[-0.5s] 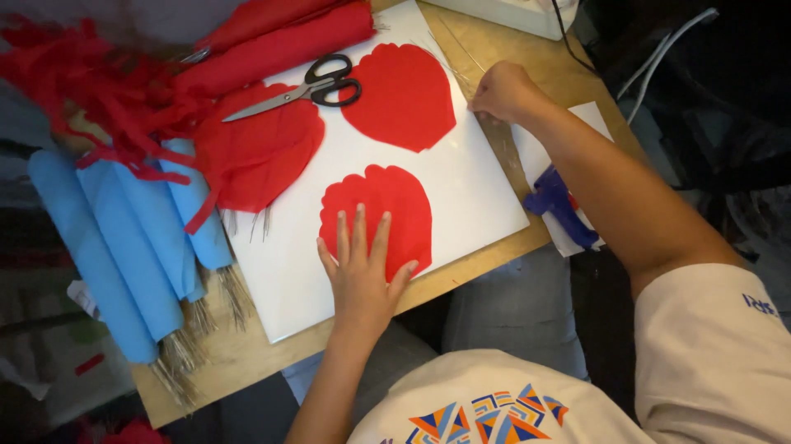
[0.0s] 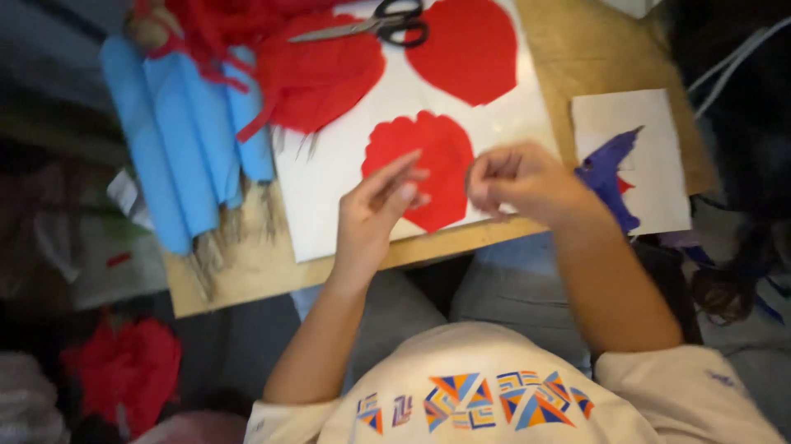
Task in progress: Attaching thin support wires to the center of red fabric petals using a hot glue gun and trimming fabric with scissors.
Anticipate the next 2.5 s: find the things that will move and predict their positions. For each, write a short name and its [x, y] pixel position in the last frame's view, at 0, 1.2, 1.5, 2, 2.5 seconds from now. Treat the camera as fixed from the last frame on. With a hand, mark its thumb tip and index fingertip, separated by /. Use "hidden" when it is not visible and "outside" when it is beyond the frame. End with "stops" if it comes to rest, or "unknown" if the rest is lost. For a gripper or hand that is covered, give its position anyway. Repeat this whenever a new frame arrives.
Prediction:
thin metal support wire: hidden [443, 221] [440, 217] [433, 195] [436, 196]
left hand: [413, 188]/[412, 155] [432, 170]/[438, 167] [428, 165]/[434, 160] [427, 176]/[430, 167] [439, 192]/[436, 170]
right hand: [472, 195]/[475, 195] [442, 227]/[438, 238] [442, 224]/[436, 233] [441, 225]/[438, 228] [445, 226]/[441, 227]

